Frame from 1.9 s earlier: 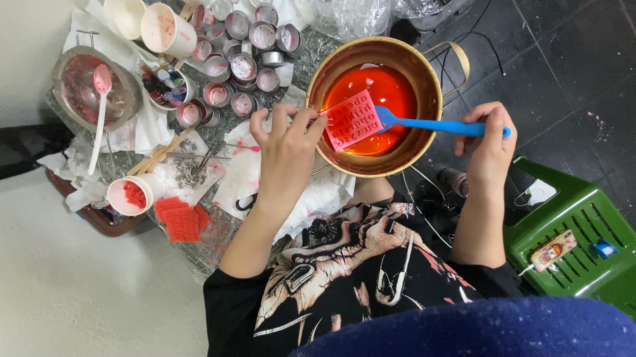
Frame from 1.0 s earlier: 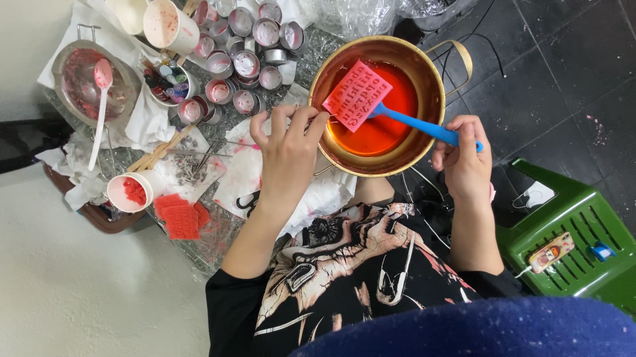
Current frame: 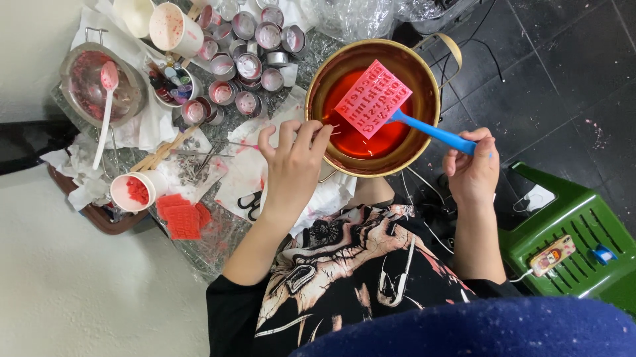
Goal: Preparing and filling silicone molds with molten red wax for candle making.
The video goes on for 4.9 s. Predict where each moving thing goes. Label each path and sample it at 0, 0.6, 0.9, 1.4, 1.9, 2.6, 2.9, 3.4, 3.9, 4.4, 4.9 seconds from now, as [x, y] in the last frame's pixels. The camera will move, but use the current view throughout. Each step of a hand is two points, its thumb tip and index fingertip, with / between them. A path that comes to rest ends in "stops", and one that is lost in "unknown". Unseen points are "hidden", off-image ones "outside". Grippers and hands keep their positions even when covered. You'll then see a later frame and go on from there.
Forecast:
pink silicone alphabet mold: [373, 98] [380, 104] [384, 100] [384, 94] [386, 89] [374, 92] [379, 89] [373, 99] [375, 98] [374, 99] [376, 105]
blue spatula: [427, 129] [435, 136] [436, 133] [438, 127] [439, 118] [434, 115] [437, 115] [430, 118] [435, 119] stops
pink tweezers: [333, 130] [338, 132] [341, 135] [334, 145] [333, 128] [323, 131] [317, 136] [308, 140] [264, 153] [219, 156] [235, 160]
left hand: [316, 147]/[326, 125] [321, 148]/[331, 128] [331, 148]/[334, 133] [330, 156]/[332, 142] [326, 139]/[327, 125] [314, 141]/[316, 128] [308, 145]/[307, 135] [303, 151]/[302, 140] [270, 156]/[264, 149] [221, 163]/[215, 145] [237, 162]/[234, 149]
right hand: [495, 140]/[467, 142] [501, 147]/[473, 145] [500, 149]/[474, 145] [504, 141]/[477, 139] [517, 125]/[483, 128] [508, 115]/[478, 120] [512, 116]/[482, 120] [505, 116]/[476, 123] [508, 117]/[481, 124] stops

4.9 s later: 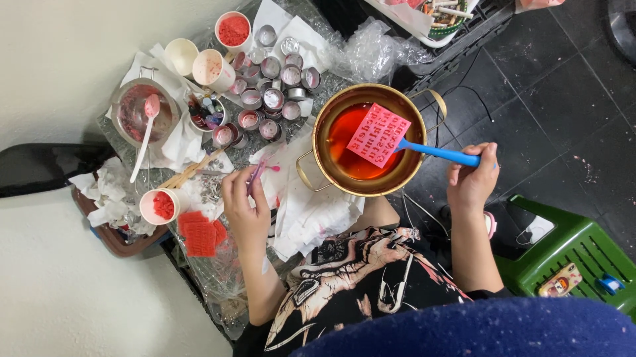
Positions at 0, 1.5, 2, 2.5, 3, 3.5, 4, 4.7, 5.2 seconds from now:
blue spatula: [433, 151] [433, 147] [431, 150] [433, 148] [436, 143] [438, 138] [438, 138] [436, 142] [434, 145]
pink tweezers: [254, 178] [258, 179] [262, 173] [278, 175] [279, 175] [309, 169] [314, 171] [314, 169] [291, 180]
left hand: [256, 179]/[254, 168] [262, 179]/[258, 169] [263, 177]/[259, 170] [278, 181]/[276, 170] [281, 177]/[277, 166] [313, 173]/[307, 164] [319, 176]/[314, 167] [318, 174]/[314, 161] [296, 180]/[295, 167]
right hand: [498, 147]/[473, 153] [496, 141]/[473, 148] [495, 141]/[472, 149] [496, 139]/[474, 147] [502, 136]/[478, 143] [504, 131]/[481, 139] [500, 129]/[478, 137] [499, 134]/[477, 142] [498, 140]/[475, 147]

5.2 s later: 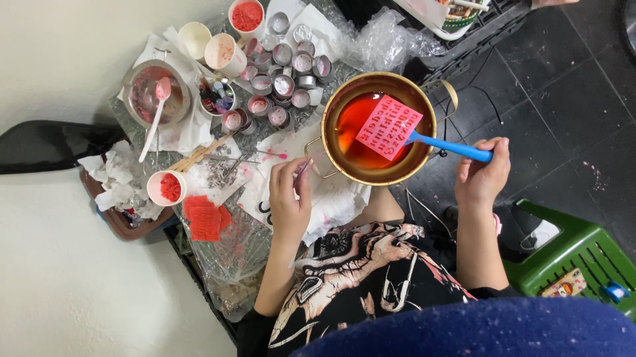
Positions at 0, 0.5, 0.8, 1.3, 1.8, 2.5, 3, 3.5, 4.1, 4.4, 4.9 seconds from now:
pink silicone alphabet mold: [389, 127] [401, 120] [398, 125] [396, 130] [397, 127] [390, 130] [390, 131] [389, 134] [389, 130] [392, 123] [390, 118]
blue spatula: [444, 145] [455, 144] [451, 147] [451, 150] [452, 150] [443, 153] [441, 156] [441, 158] [441, 156] [444, 149] [445, 143]
pink tweezers: [300, 173] [282, 192] [286, 198] [281, 199] [291, 196] [294, 199] [295, 200] [294, 203] [291, 204] [294, 208] [248, 229]
left hand: [305, 172]/[305, 159] [284, 195]/[282, 183] [285, 202]/[283, 190] [283, 201]/[279, 189] [292, 197]/[288, 188] [296, 201]/[294, 191] [297, 203]/[294, 193] [296, 204]/[294, 194] [292, 207]/[290, 197] [294, 212]/[292, 201] [252, 232]/[247, 221]
right hand: [510, 142]/[486, 148] [520, 146]/[497, 151] [515, 150]/[492, 155] [516, 152]/[492, 158] [517, 152]/[494, 158] [509, 156]/[486, 161] [506, 162]/[484, 166] [507, 163]/[484, 167] [507, 162]/[484, 166] [511, 157]/[489, 162] [516, 152]/[493, 157]

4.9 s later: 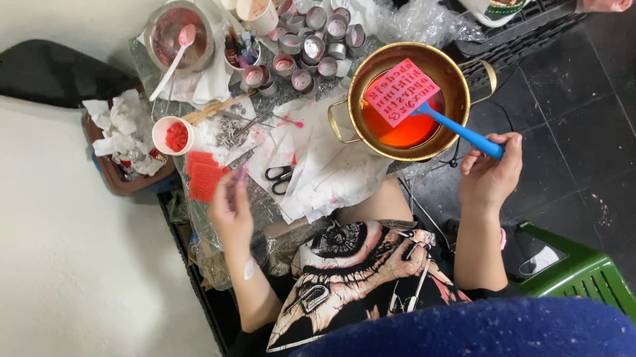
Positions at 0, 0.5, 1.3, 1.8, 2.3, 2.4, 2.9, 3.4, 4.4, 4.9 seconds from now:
pink silicone alphabet mold: [401, 92] [377, 92] [228, 181] [222, 190] [223, 189] [223, 189] [210, 189] [209, 185] [207, 184] [221, 197]
blue spatula: [452, 125] [431, 124] [276, 180] [265, 197] [265, 196] [266, 197] [276, 195] [262, 169] [265, 178] [270, 148]
pink tweezers: [238, 179] [224, 191] [189, 227] [231, 211] [229, 211] [229, 211] [222, 214] [195, 185] [199, 184] [182, 172]
left hand: [242, 183]/[239, 171] [228, 202]/[221, 192] [193, 235]/[187, 227] [234, 220]/[226, 212] [231, 222]/[225, 213] [232, 220]/[225, 211] [224, 221]/[217, 212] [194, 186]/[189, 177] [203, 185]/[198, 177] [183, 181]/[174, 171]
right hand: [522, 140]/[498, 143] [498, 134]/[474, 137] [316, 164]/[309, 172] [294, 189]/[289, 195] [294, 191]/[288, 195] [294, 192]/[290, 196] [311, 185]/[307, 191] [296, 166]/[293, 168] [302, 174]/[298, 178] [315, 147]/[305, 151]

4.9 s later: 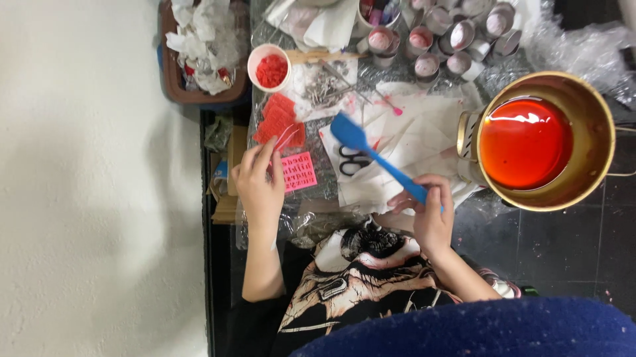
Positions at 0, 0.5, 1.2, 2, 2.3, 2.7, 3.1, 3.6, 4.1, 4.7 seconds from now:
blue spatula: [382, 162] [360, 22] [352, 12] stops
pink tweezers: [281, 144] [263, 46] [260, 70] [439, 152] [464, 128] [483, 104] [496, 90] [490, 109] [388, 132] [257, 207]
white plastic spoon: hidden outside [313, 34] [598, 230] [600, 229] [584, 227] [603, 227] [610, 225] [538, 205] [402, 172]
gold two-handled pot: [545, 141] [545, 141] [545, 141] [545, 141] [545, 141] [558, 164] [564, 157] [558, 157] [479, 149] [336, 152]
left hand: [277, 154]/[274, 139] [280, 57]/[266, 62] [281, 59]/[269, 67] [467, 168]/[454, 154] [482, 137]/[463, 140] [502, 114]/[480, 116] [509, 104]/[489, 104] [494, 119]/[488, 113] [399, 134]/[403, 124] [269, 197]/[272, 181]
right hand: [435, 188]/[418, 183] [373, 55]/[367, 50] [335, 97]/[357, 49] outside/[628, 260] [634, 263]/[624, 259] outside/[627, 251] outside outside [598, 222]/[584, 217] [446, 166]/[435, 166]

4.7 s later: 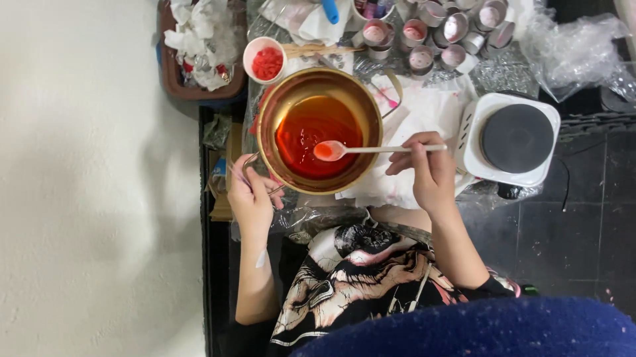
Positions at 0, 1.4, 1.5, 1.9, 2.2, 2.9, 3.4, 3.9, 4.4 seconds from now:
pink tweezers: [241, 178] [150, 265] [152, 262] [154, 259] [155, 258] [161, 259] [167, 248] [165, 245] [166, 239]
white plastic spoon: [379, 150] [339, 142] [339, 147] [323, 151] [332, 154] [341, 157] [289, 174] [291, 172] [334, 153]
gold two-handled pot: [319, 131] [198, 188] [201, 186] [206, 187] [207, 186] [211, 186] [219, 180] [218, 177] [217, 174]
left hand: [254, 168]/[257, 155] [157, 250]/[158, 238] [160, 247]/[161, 236] [163, 245]/[166, 233] [163, 245]/[167, 232] [168, 244]/[171, 231] [176, 236]/[177, 223] [174, 232]/[172, 219] [173, 226]/[174, 214]
right hand: [418, 144]/[408, 145] [374, 134]/[367, 135] [372, 138]/[365, 138] [351, 147]/[346, 146] [360, 149]/[355, 149] [369, 163]/[364, 160] [318, 172]/[313, 168] [320, 154]/[314, 158] [370, 140]/[362, 143]

